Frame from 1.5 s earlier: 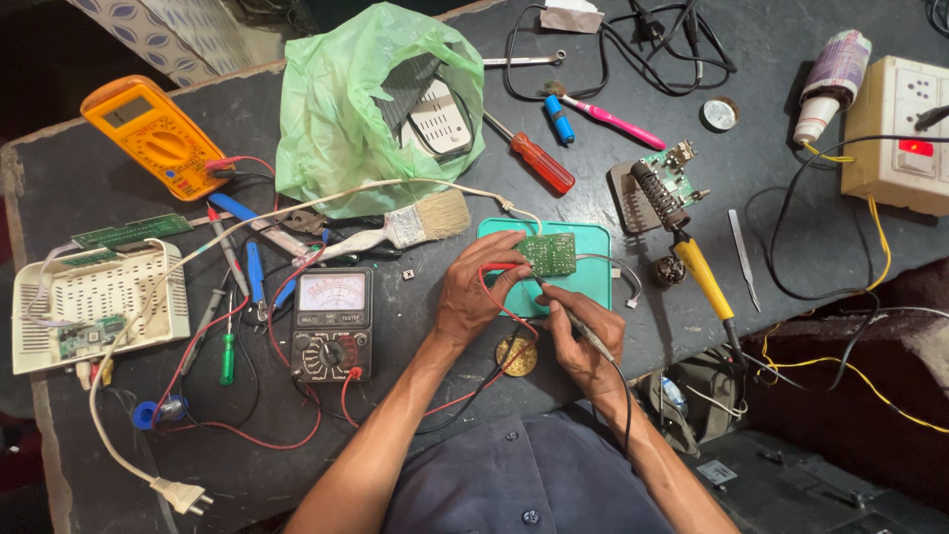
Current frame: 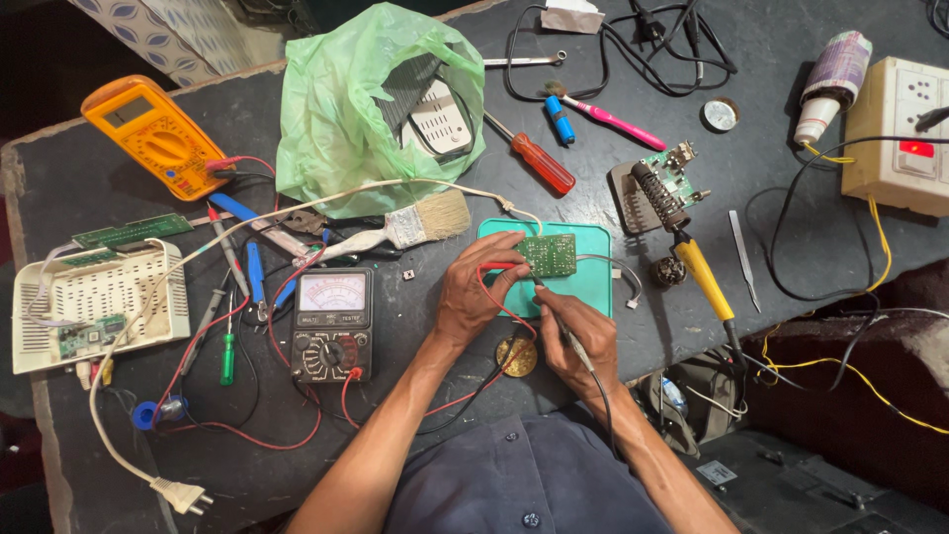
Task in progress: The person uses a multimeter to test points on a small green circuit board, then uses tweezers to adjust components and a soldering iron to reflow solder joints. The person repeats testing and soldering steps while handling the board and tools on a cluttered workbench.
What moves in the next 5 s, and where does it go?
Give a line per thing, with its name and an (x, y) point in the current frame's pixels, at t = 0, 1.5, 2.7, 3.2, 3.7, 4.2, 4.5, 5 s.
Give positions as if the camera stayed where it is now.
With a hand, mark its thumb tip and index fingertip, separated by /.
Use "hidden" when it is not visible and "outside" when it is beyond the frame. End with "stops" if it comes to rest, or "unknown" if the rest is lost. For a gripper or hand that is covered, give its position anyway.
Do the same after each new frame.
red multimeter probe: (503, 266) (502, 265) (502, 266) (479, 294) (524, 296) stops
black-grey multimeter probe: (569, 334) (568, 334) (570, 335) (594, 334) (586, 346) (582, 362) (583, 361) (598, 355)
left hand: (527, 269)/(520, 260) (526, 270)/(521, 260) (526, 269)/(521, 259) (489, 284)/(489, 270) (494, 289)/(488, 230) (525, 292)/(525, 230) (524, 283)/(531, 235) (533, 280)/(525, 236)
right hand: (544, 306)/(538, 287) (544, 307)/(538, 289) (546, 306)/(539, 290) (577, 312)/(570, 294) (563, 324)/(559, 307) (558, 346)/(552, 327) (561, 340)/(555, 320) (582, 339)/(577, 314)

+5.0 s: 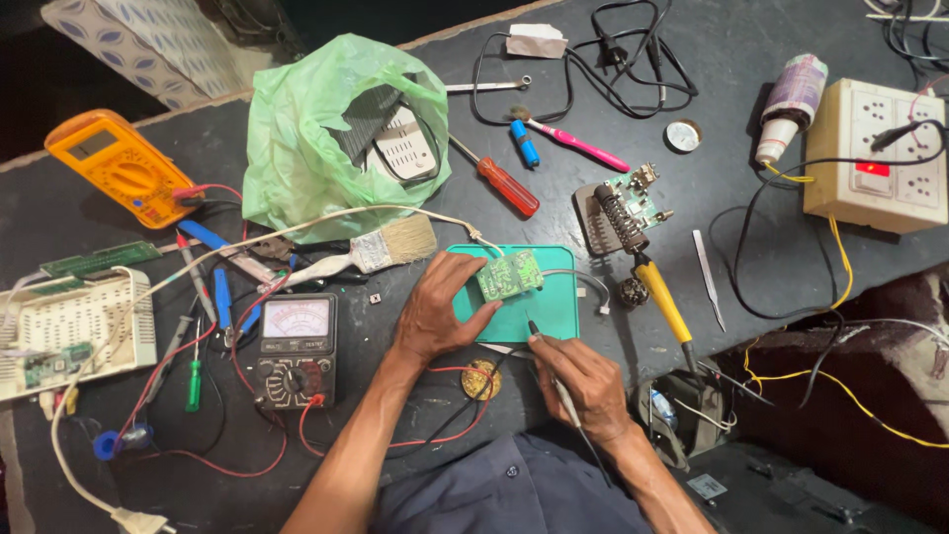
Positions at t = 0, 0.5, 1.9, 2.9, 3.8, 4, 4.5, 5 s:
black-grey multimeter probe: (558, 380) (561, 379) (532, 355) (528, 354) stops
yellow soldering iron: (660, 297) (660, 297) (660, 297) (660, 297) (660, 297) (677, 296) (664, 437) (589, 475)
left hand: (496, 303)/(485, 259) (495, 305)/(484, 264) (495, 305)/(488, 261) (501, 308)/(484, 262) (491, 297)/(471, 233) (478, 344)/(476, 308) (461, 402)/(423, 413) (459, 418)/(450, 414)
right hand: (545, 363)/(536, 338) (543, 354)/(532, 335) (522, 345)/(510, 320) (519, 355)/(514, 328) (684, 316)/(664, 305) (711, 317)/(700, 292) (712, 445)/(691, 424) (622, 470)/(614, 454)

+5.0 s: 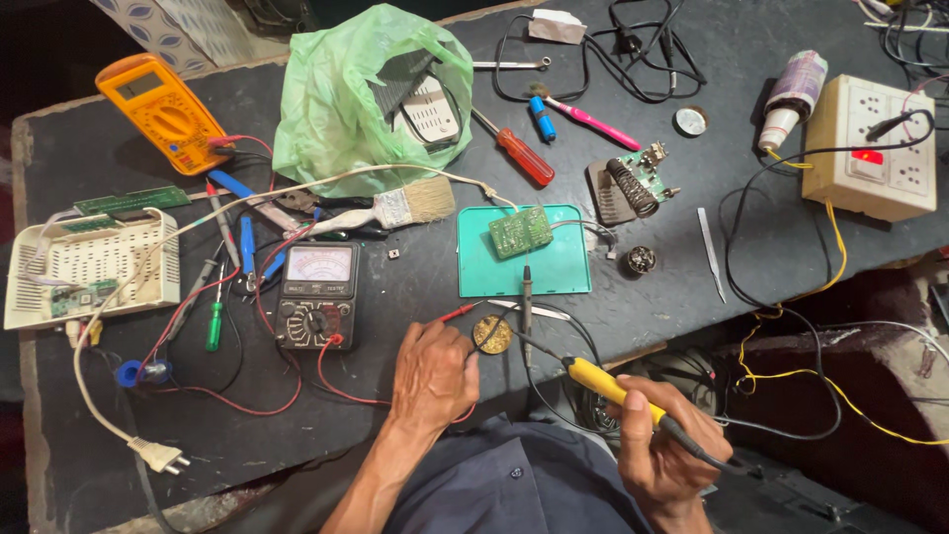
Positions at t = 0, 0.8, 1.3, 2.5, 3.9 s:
yellow soldering iron: (608, 387) (590, 387) (709, 346) (760, 314) (774, 301)
left hand: (477, 358)/(468, 354) (470, 319)/(466, 313) (474, 319)/(472, 313) (474, 324)/(472, 315) (467, 339)/(466, 331)
right hand: (638, 388)/(629, 377) (609, 387)/(604, 377) (759, 348)/(726, 348) (789, 312)/(751, 320) (816, 298)/(789, 308)

